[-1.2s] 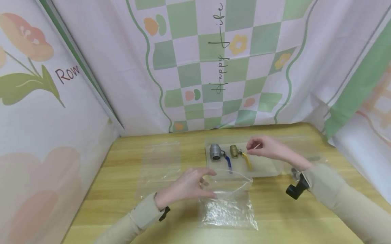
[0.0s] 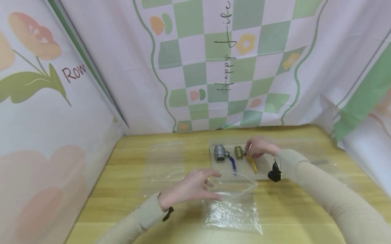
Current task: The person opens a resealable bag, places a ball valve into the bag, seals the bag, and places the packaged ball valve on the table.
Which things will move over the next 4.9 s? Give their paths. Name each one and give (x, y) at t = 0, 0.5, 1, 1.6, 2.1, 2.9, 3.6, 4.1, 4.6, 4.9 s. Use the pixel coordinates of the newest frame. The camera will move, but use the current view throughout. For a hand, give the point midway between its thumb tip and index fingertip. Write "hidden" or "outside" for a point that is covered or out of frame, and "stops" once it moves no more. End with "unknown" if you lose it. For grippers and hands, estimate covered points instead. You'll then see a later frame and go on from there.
brass ball valve with yellow handle: (241, 152) (242, 153) (241, 153) (240, 154) (241, 154) (242, 143) (236, 145) (233, 147) (230, 158) (228, 165)
right hand: (256, 154) (256, 156) (255, 156) (254, 155) (255, 155) (254, 145) (250, 147) (247, 150) (244, 159) (244, 165)

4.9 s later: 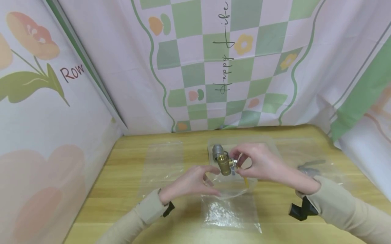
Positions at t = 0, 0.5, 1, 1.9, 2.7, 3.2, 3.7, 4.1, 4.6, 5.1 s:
brass ball valve with yellow handle: (226, 164) (227, 173) (226, 181) (228, 190) (226, 198) (228, 196) (229, 196) (228, 197) stops
clear resealable bag: (232, 205) (231, 204) (231, 206) (239, 209) (237, 210) (236, 211) (237, 209) (237, 209) (236, 208) (235, 206)
right hand: (242, 164) (242, 171) (242, 178) (237, 189) (234, 193) (241, 191) (252, 186) (264, 194) (266, 186) (264, 182)

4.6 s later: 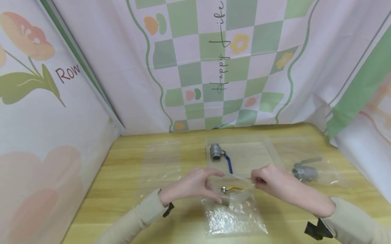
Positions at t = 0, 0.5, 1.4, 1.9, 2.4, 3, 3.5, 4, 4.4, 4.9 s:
brass ball valve with yellow handle: (224, 195) (223, 197) (223, 200) (224, 203) (225, 208) (226, 208) (224, 207) stops
clear resealable bag: (233, 207) (232, 205) (232, 204) (232, 202) (231, 197) stops
left hand: (231, 187) (223, 181) (215, 179) (212, 176) (212, 169) (217, 168) (222, 170) (225, 170) stops
right hand: (263, 185) (260, 180) (264, 175) (264, 172) (264, 166) (264, 168) (261, 169) (261, 169) (260, 169) (254, 171)

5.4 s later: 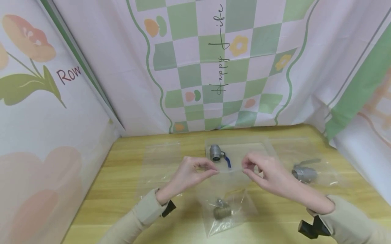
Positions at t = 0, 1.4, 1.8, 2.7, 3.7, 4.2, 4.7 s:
clear resealable bag: (228, 200) (227, 201) (226, 202) (226, 199) (224, 195) (223, 191) (227, 187)
left hand: (226, 173) (229, 172) (231, 175) (215, 174) (210, 164) (215, 163) (214, 160)
right hand: (250, 170) (239, 174) (236, 177) (249, 173) (259, 167) (264, 167) (270, 163)

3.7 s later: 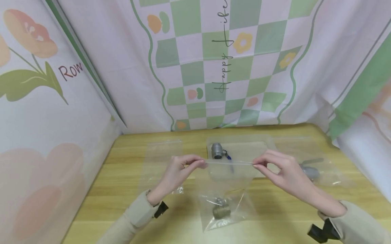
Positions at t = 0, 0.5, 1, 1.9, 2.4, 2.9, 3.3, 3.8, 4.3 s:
brass ball valve with yellow handle: (222, 209) (221, 210) (225, 208) (225, 204) (222, 205) (219, 206) (219, 206) (230, 215) (245, 225)
clear resealable bag: (226, 194) (225, 190) (229, 187) (232, 184) (227, 182) (223, 179) (222, 179) (230, 182) (242, 188)
left hand: (213, 163) (218, 162) (217, 159) (223, 162) (214, 156) (208, 151) (206, 149) (213, 149) (224, 153)
right hand: (262, 167) (267, 166) (273, 162) (255, 183) (253, 193) (247, 195) (248, 195) (260, 199) (275, 206)

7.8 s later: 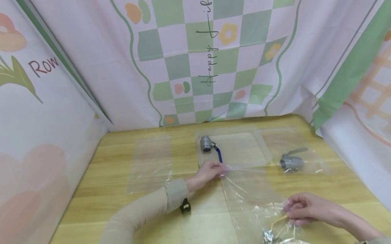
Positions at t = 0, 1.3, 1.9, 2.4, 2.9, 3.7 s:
brass ball valve with yellow handle: (271, 237) (266, 226) (269, 221) stops
clear resealable bag: (257, 205) (255, 194) stops
translucent plastic tray: (233, 148) (228, 138) stops
left hand: (235, 168) (231, 157) (232, 158) (223, 159) (195, 150) (158, 145)

